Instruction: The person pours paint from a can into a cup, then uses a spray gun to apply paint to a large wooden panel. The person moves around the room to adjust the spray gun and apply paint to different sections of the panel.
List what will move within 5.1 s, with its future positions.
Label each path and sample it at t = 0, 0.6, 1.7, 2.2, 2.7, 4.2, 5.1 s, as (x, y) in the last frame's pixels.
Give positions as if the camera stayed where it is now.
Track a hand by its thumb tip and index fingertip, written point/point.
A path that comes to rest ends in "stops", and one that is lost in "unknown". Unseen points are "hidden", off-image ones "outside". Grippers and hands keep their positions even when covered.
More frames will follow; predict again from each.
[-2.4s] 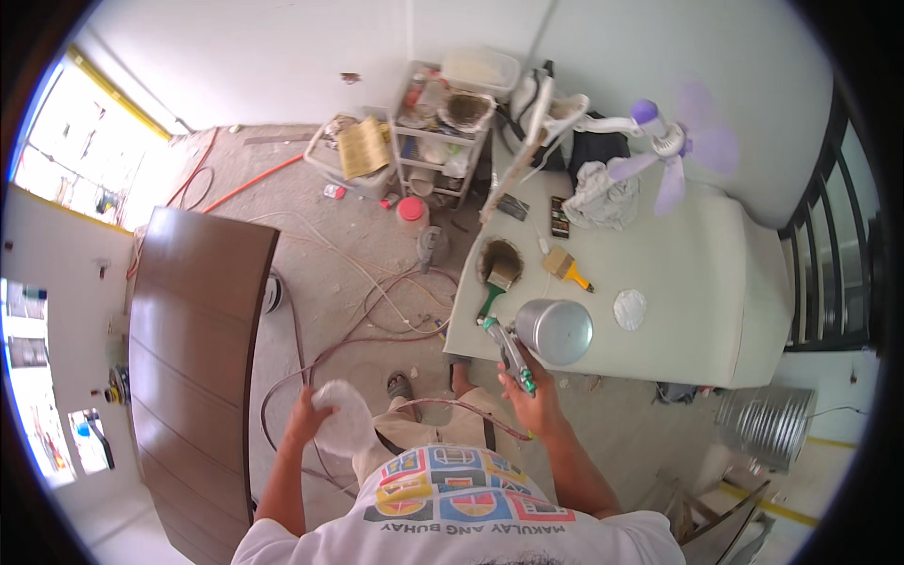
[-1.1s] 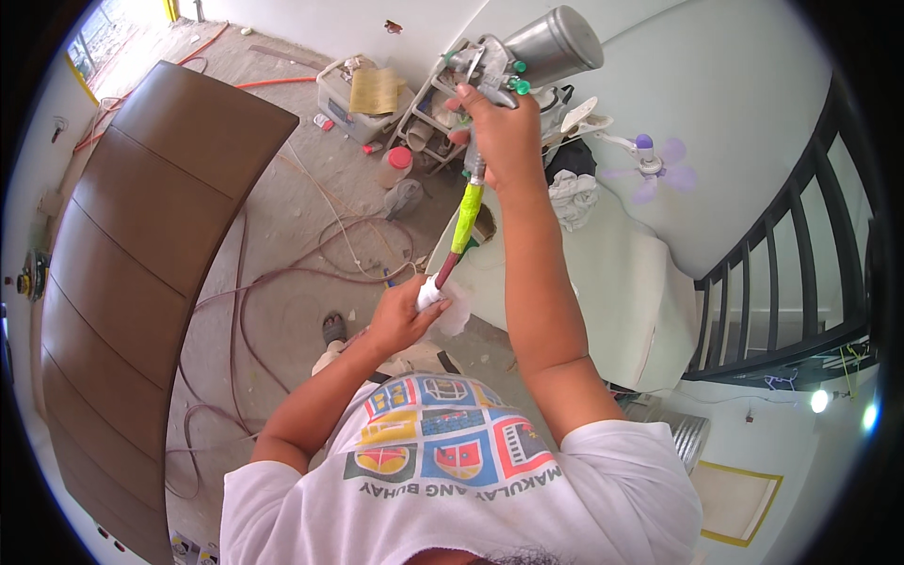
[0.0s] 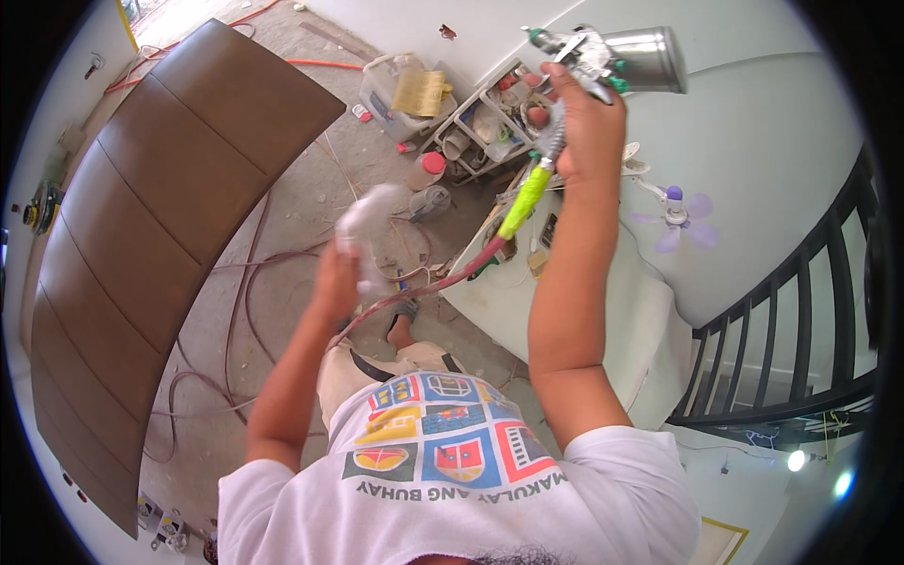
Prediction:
metal spray gun with paint cup: (610, 64) (641, 54) (603, 94) (564, 96) (560, 123) (129, 225) (28, 347)
white wiping cloth: (367, 226) (409, 320) (300, 415) (523, 320) (632, 258) hidden hidden
red air hose with yellow-green tape: (459, 275) (461, 254) (482, 279) (518, 272) (538, 282) (268, 437) (105, 412)
left hand: (352, 248)/(359, 236) (399, 316)/(394, 296) (252, 410)/(249, 403) (488, 307)/(490, 296) (509, 340)/(506, 334) (130, 250)/(80, 222) unknown
right hand: (551, 64)/(555, 60) (582, 47)/(586, 43) (550, 99)/(546, 97) (533, 122)/(552, 101) (537, 157)/(547, 134) (166, 307)/(166, 283) (56, 383)/(47, 364)

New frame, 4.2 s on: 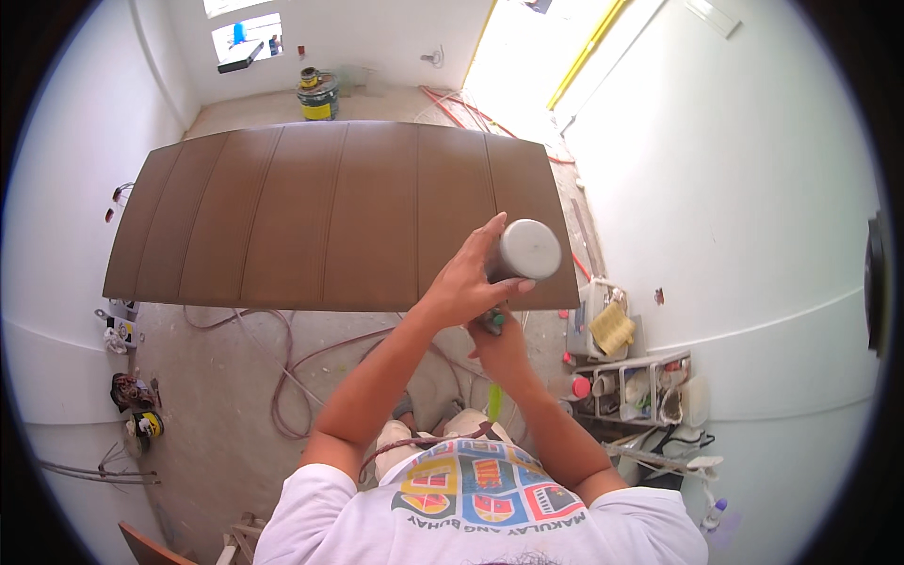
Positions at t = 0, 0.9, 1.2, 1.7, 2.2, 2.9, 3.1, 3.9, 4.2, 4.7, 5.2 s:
metal spray gun with paint cup: (517, 268) (306, 156) (279, 120) (195, 166) (198, 124) (281, 55) (288, 55) (377, 63) (459, 75) (557, 108) (565, 116)
red air hose with yellow-green tape: (424, 442) (332, 287) (308, 236) (240, 244) (248, 248) (282, 210) (290, 208) (358, 205) (433, 210) (511, 225) (505, 227)
left hand: (523, 287)/(498, 222) (427, 159)/(441, 107) (266, 196)/(256, 168) (247, 237)/(247, 231) (279, 319)/(278, 314) (299, 433)/(297, 447) (303, 447)/(300, 462) (279, 399)/(276, 415) (291, 374)/(284, 389) (330, 357)/(321, 372) (322, 363)/(314, 377)
right hand: (469, 320)/(473, 307) (299, 207)/(301, 188) (258, 167)/(268, 161) (188, 199)/(195, 181) (188, 156)/(194, 148) (266, 74)/(275, 73) (273, 74)/(280, 74) (363, 82)/(368, 83) (446, 91)/(451, 93) (543, 121)/(548, 121) (550, 128)/(555, 129)

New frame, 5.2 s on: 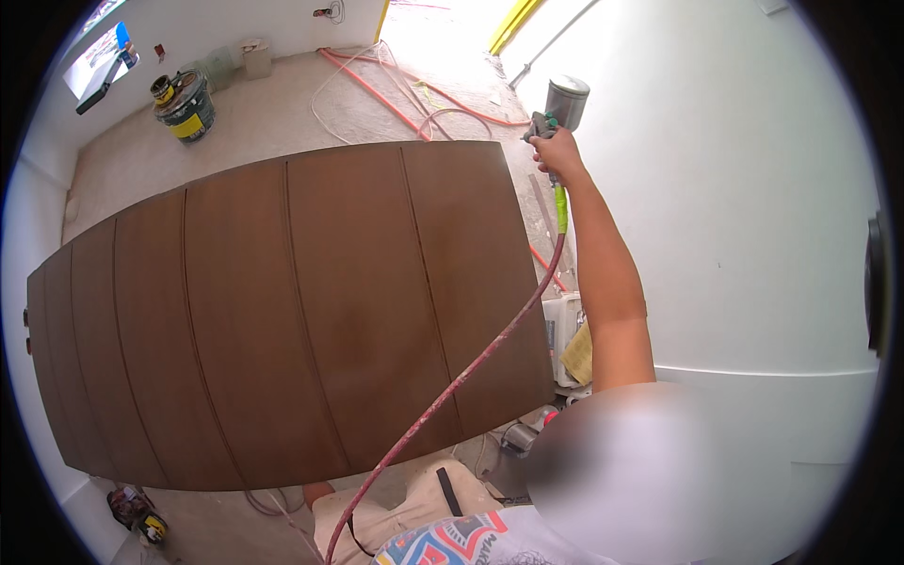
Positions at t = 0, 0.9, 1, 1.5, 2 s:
metal spray gun with paint cup: (557, 114) (177, 105) (144, 120) (113, 139) (364, 85)
red air hose with yellow-green tape: (463, 377) (199, 372) (174, 370) (165, 370) (327, 395)
left hand: (288, 535)/(288, 545) outside outside outside (263, 554)/(268, 561)
right hand: (528, 139)/(535, 136) (167, 146)/(175, 142) (137, 159)/(146, 153) (110, 179)/(116, 173) (343, 124)/(355, 117)

